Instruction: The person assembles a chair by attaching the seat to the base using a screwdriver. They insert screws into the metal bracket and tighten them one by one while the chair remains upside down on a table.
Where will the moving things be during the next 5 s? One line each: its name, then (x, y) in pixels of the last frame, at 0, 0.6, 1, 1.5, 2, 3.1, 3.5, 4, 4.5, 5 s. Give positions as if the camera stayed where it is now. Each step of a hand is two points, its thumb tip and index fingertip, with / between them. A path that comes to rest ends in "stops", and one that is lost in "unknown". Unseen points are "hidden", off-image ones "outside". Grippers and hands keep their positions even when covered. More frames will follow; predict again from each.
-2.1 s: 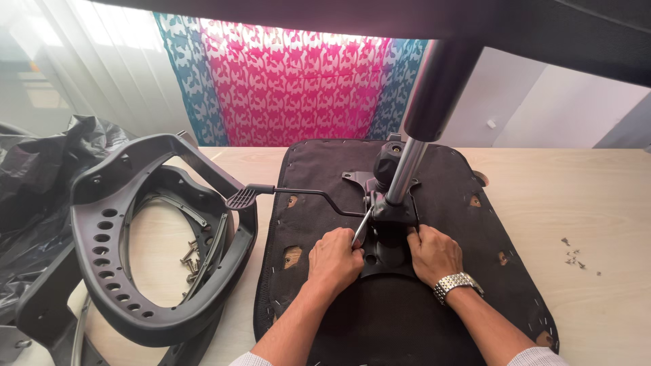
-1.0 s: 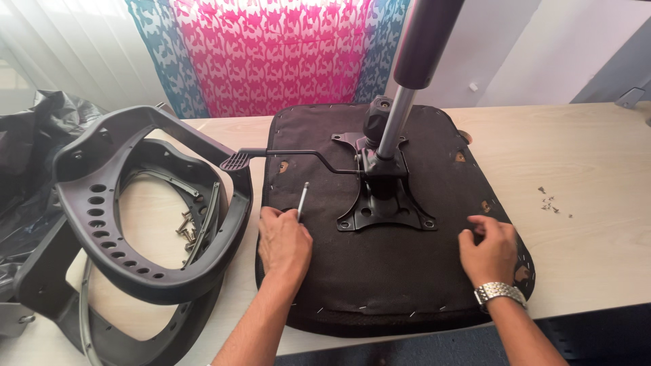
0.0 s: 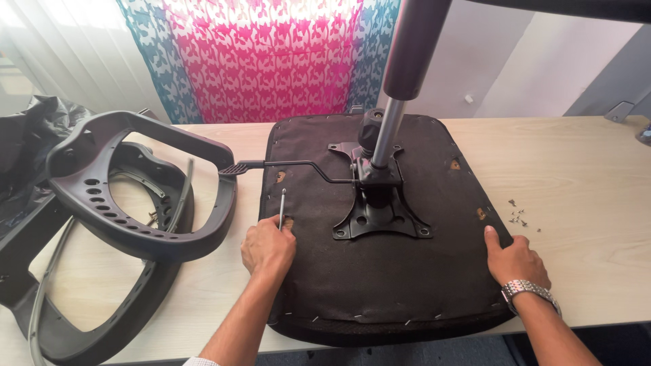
black-handled screwdriver: (281, 222) (306, 226) (312, 225) (324, 220) (327, 223) (325, 224) (326, 224) (326, 223) (329, 226) (313, 216)
left hand: (285, 226)/(281, 219) (310, 235)/(306, 229) (318, 236)/(311, 230) (334, 229)/(333, 224) (336, 231)/(335, 228) (335, 226)/(333, 226) (335, 225)/(334, 224) (335, 228)/(334, 227) (336, 226)/(335, 223) (316, 216)/(320, 213)
right hand: (489, 232)/(517, 241) (416, 225)/(427, 217) (416, 223)/(419, 220) (423, 220)/(426, 224) (425, 219)/(427, 222) (432, 219)/(433, 221) (431, 218)/(433, 221) (433, 220)/(434, 222) (435, 220)/(437, 222) (340, 262)/(354, 244)

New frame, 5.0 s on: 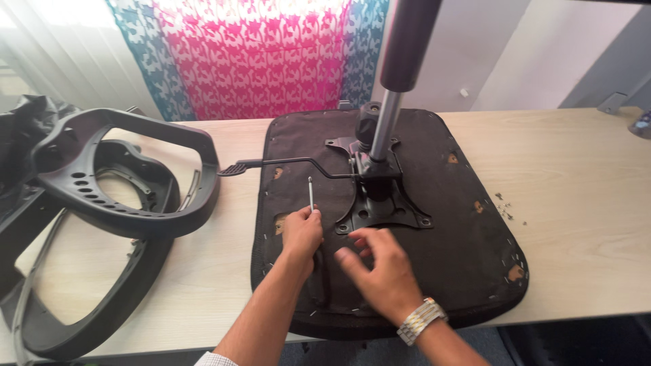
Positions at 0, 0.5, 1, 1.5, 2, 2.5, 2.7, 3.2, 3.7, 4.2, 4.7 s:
black plastic loop armrest: (126, 173) (126, 173) (126, 173) (125, 169) (142, 159) stops
black plastic loop armrest: (90, 249) (90, 249) (90, 249) (84, 245) (107, 236) stops
metal screw: hidden hidden hidden hidden hidden hidden hidden hidden hidden (119, 247) (137, 220)
pile of metal screws: hidden hidden hidden hidden (91, 224) (91, 224) (114, 228) (128, 226) (142, 246) stops
left hand: (316, 212)/(320, 208) (302, 229)/(305, 218) (137, 218)/(140, 222) (148, 233)/(155, 239) (156, 239)/(161, 228) (116, 229)/(118, 208) (144, 225)/(139, 207) (168, 245)/(158, 218) (104, 254)/(118, 238) (119, 255)/(124, 244) (137, 217)/(141, 219)
right hand: (342, 257)/(356, 239) (318, 250)/(332, 226) (267, 240)/(270, 229) (180, 230)/(172, 200) (209, 206)/(204, 179) (193, 221)/(189, 188) (194, 232)/(192, 197) (192, 251)/(197, 213) (196, 250)/(204, 216) (195, 250)/(204, 221) (187, 242)/(193, 221)

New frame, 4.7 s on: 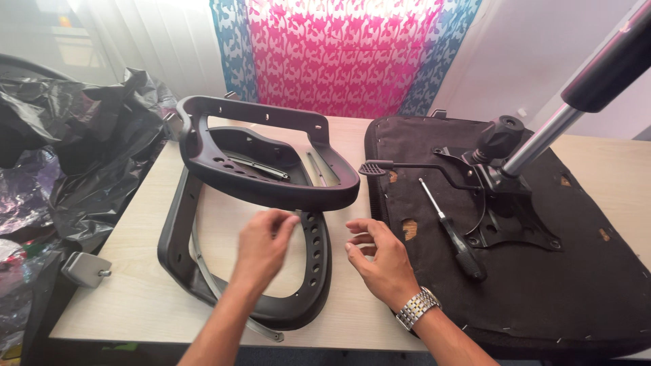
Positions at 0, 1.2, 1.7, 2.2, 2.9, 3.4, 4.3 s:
black-handled screwdriver: (449, 228) (449, 228) (449, 228) (449, 228) (449, 228) (449, 228) (511, 286)
metal screw: (292, 218) (479, 239) (476, 241) (474, 241) (476, 234) (483, 242) (478, 242)
left hand: (295, 215)/(292, 216) (475, 236)/(472, 236) (473, 247)/(473, 239) (464, 246)/(463, 241) (481, 242)/(476, 230) (484, 252)/(476, 238) (487, 255)/(475, 240)
right hand: (348, 245)/(348, 224) (489, 237)/(477, 237) (483, 238)/(476, 241) (483, 237)/(478, 242) (475, 234)/(475, 239) (463, 305)/(473, 301) (536, 308)/(537, 308)

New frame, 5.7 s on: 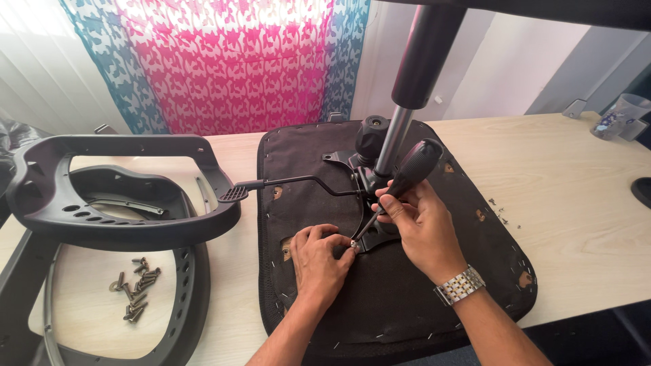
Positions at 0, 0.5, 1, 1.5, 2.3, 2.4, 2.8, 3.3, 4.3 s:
black-handled screwdriver: (395, 190) (376, 190) (378, 191) (383, 194) (380, 193) (378, 190) (376, 196) (386, 193) (378, 186)
right hand: (385, 196)/(387, 185) (362, 203)/(376, 193) (364, 199)/(373, 187) (367, 201)/(376, 190) (364, 200)/(370, 176) (364, 199)/(371, 177) (358, 210)/(369, 184) (366, 202)/(380, 185) (364, 182)/(386, 125)

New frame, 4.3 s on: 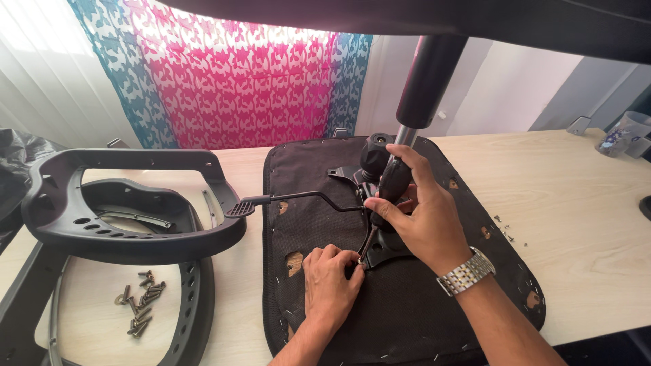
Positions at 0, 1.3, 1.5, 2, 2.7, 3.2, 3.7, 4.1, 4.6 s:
black-handled screwdriver: (384, 203) (380, 208) (381, 210) (379, 212) (379, 212) (380, 212) (378, 209) (371, 208) (365, 205)
left hand: (360, 266)/(355, 260) (366, 273)/(357, 255) (354, 272)/(353, 258) (359, 277)/(348, 248) (357, 266)/(351, 251) (361, 268)/(349, 253) stops
right hand: (371, 200)/(393, 145) (379, 180)/(389, 155) (385, 188)/(389, 158) (376, 191)/(388, 163) (380, 182)/(393, 162) (376, 185)/(402, 162) (373, 182)/(394, 158) (373, 182)/(372, 156) (354, 183)/(362, 152)

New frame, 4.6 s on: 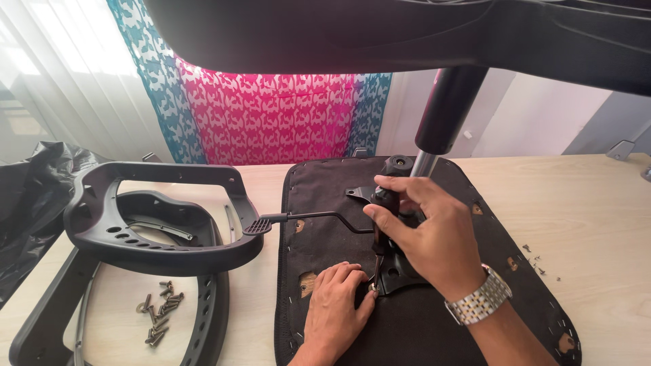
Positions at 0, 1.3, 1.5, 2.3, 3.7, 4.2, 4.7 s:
black-handled screwdriver: (382, 234) (384, 232) (388, 232) (388, 235) (394, 238) stops
right hand: (371, 211)/(380, 179) (385, 205)/(391, 178) (388, 207)/(398, 176) (387, 209)/(399, 186) (399, 204)/(405, 188) (409, 202)/(412, 181) (401, 210)/(412, 188)

